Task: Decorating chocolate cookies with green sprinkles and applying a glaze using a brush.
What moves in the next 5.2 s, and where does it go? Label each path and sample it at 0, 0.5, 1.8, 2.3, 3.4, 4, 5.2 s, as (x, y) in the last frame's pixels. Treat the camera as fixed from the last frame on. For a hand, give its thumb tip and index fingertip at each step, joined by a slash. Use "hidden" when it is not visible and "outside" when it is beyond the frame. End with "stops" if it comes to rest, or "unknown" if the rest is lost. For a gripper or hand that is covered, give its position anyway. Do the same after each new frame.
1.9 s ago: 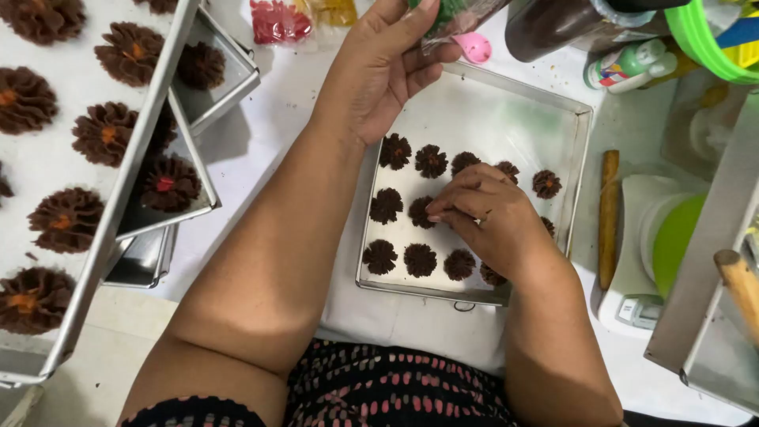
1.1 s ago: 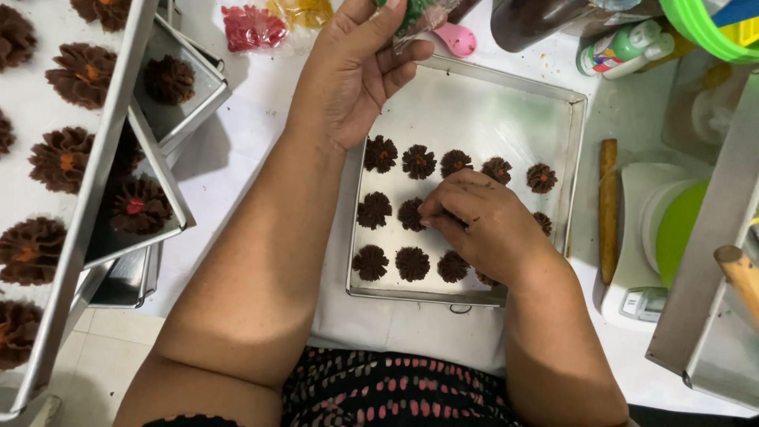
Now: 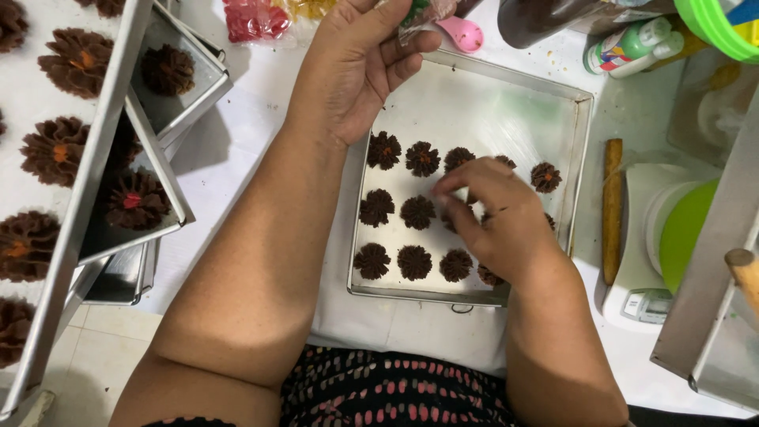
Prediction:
small clear plastic bag of green sprinkles: (422, 13) (441, 18) (445, 49) (480, 90) (493, 125) (496, 120) (466, 51)
left hand: outside (445, 30)/(450, 19) (437, 55)/(443, 43) (474, 94)/(483, 83) (491, 136)/(495, 127) (490, 129)/(494, 120) (459, 49)/(471, 47)
right hand: (445, 198)/(436, 199) (568, 130)/(558, 122) outside/(758, 302) (550, 114)/(536, 107) (504, 141)/(512, 137) (516, 136)/(520, 138) (430, 220)/(424, 217)

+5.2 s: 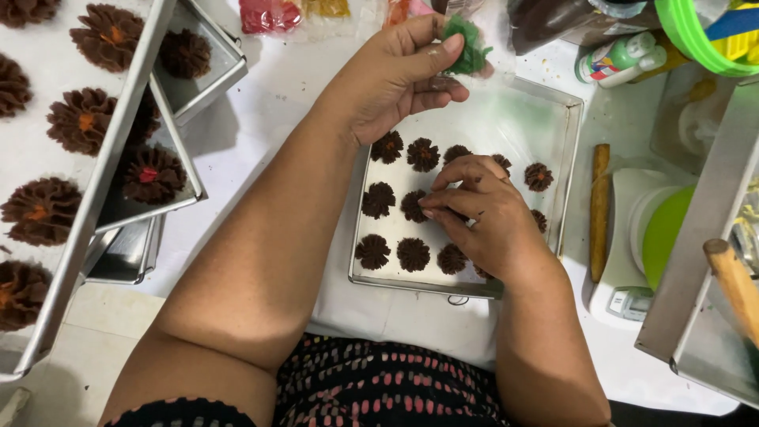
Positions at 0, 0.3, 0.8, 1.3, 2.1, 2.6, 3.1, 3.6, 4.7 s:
small clear plastic bag of green sprinkles: (467, 45) (468, 47) (468, 45) (468, 45) (474, 59) (491, 118) (487, 101) (490, 113) (495, 110)
left hand: (461, 42)/(472, 42) (461, 43)/(472, 42) (460, 42)/(471, 41) (461, 42)/(472, 41) (468, 62)/(480, 57) (485, 123)/(489, 119) (483, 111)/(488, 107) (484, 124)/(485, 119) (488, 118)/(491, 111)
right hand: (427, 207)/(422, 204) (432, 205)/(423, 199) (446, 208)/(421, 212) (448, 207)/(421, 208) (530, 156)/(522, 155) (530, 146)/(526, 137) (517, 126)/(509, 113) (493, 139)/(510, 125) (505, 123)/(510, 126)

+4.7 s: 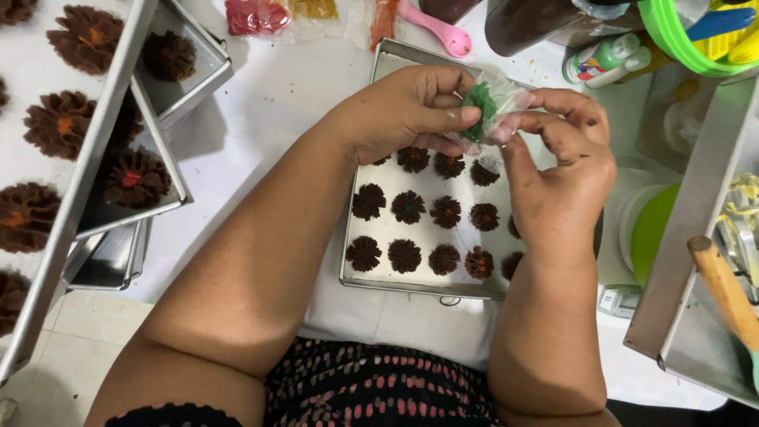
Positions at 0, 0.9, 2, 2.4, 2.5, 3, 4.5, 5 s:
small clear plastic bag of green sprinkles: (487, 109) (451, 39) (452, 41) (452, 41) (453, 41) (452, 40) (481, 107) (480, 104)
left hand: (480, 117)/(484, 110) (446, 39)/(449, 44) (445, 40)/(454, 44) (445, 40)/(454, 44) (445, 39)/(453, 44) (445, 40)/(451, 43) (481, 118)/(474, 113) (480, 114)/(473, 109)
right hand: (498, 122)/(502, 124) (377, 197)/(376, 197) (379, 190)/(378, 186) (375, 196)/(370, 193) (376, 194)/(369, 191) (390, 185)/(378, 182) (489, 119)/(496, 119) (500, 115)/(506, 112)

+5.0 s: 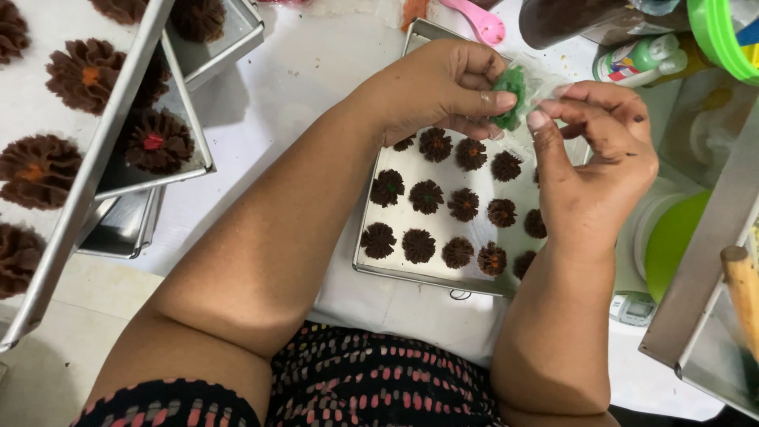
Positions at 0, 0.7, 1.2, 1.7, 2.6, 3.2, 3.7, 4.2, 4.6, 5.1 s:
small clear plastic bag of green sprinkles: (516, 95) (509, 81) (498, 64) (498, 66) (496, 65) (506, 62) (507, 62) (511, 81) (517, 104) (512, 81)
left hand: (515, 104)/(507, 100) (508, 85)/(501, 76) (498, 67)/(497, 66) (497, 66)/(496, 66) (498, 64)/(498, 62) (501, 61)/(493, 52) (504, 64)/(506, 57) (511, 86)/(510, 82) (515, 109)/(513, 107) (511, 86)/(511, 83)
right hand: (536, 108)/(542, 105) (572, 111)/(573, 109) (479, 247)/(482, 245) (471, 256)/(470, 249) (473, 253)/(475, 247) (435, 247)/(430, 238) (475, 240)/(474, 231) (519, 211)/(519, 204) (574, 126)/(568, 122) (548, 177)/(549, 181)

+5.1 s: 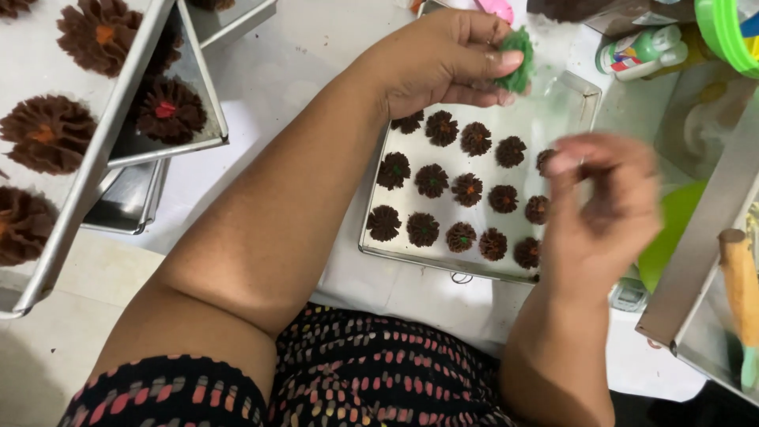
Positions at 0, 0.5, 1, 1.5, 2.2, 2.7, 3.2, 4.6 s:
small clear plastic bag of green sprinkles: (521, 62) (517, 50) (518, 48) (518, 54) (519, 76) (520, 74) (520, 75) (509, 35)
left hand: (520, 66)/(519, 65) (519, 52)/(515, 53) (516, 54)/(511, 50) (517, 59)/(513, 53) (517, 84)/(517, 76) (517, 82)/(516, 72) (519, 80)/(514, 71) (502, 37)/(503, 30)
right hand: (555, 157)/(556, 161) (435, 228)/(441, 222) (505, 194)/(496, 195) (556, 65)/(555, 72) (532, 89)/(536, 95) (518, 97)/(534, 89) (515, 101)/(526, 99) (577, 94)/(574, 96)

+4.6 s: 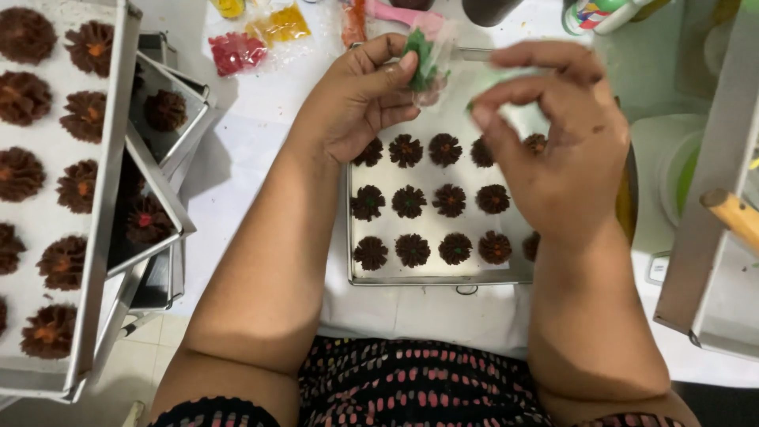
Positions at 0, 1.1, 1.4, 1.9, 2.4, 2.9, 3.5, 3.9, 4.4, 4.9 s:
small clear plastic bag of green sprinkles: (427, 59) (425, 63) (427, 64) (428, 63) (427, 61) (421, 55) (445, 78) (461, 106) (469, 123) (464, 108)
left hand: (417, 65)/(422, 55) (418, 63)/(421, 56) (419, 63)/(424, 57) (420, 64)/(424, 59) (419, 62)/(423, 55) (412, 55)/(421, 42) (440, 97)/(444, 74) (455, 125)/(455, 98) (463, 142)/(457, 118) (461, 128)/(457, 88)
right hand: (476, 109)/(478, 110) (372, 246)/(374, 252) (374, 249)/(367, 250) (368, 254)/(365, 260) (412, 213)/(415, 202) (538, 101)/(542, 109) (548, 96)/(555, 107) (516, 115)/(528, 119) (495, 122)/(496, 116) (481, 125)/(491, 128)

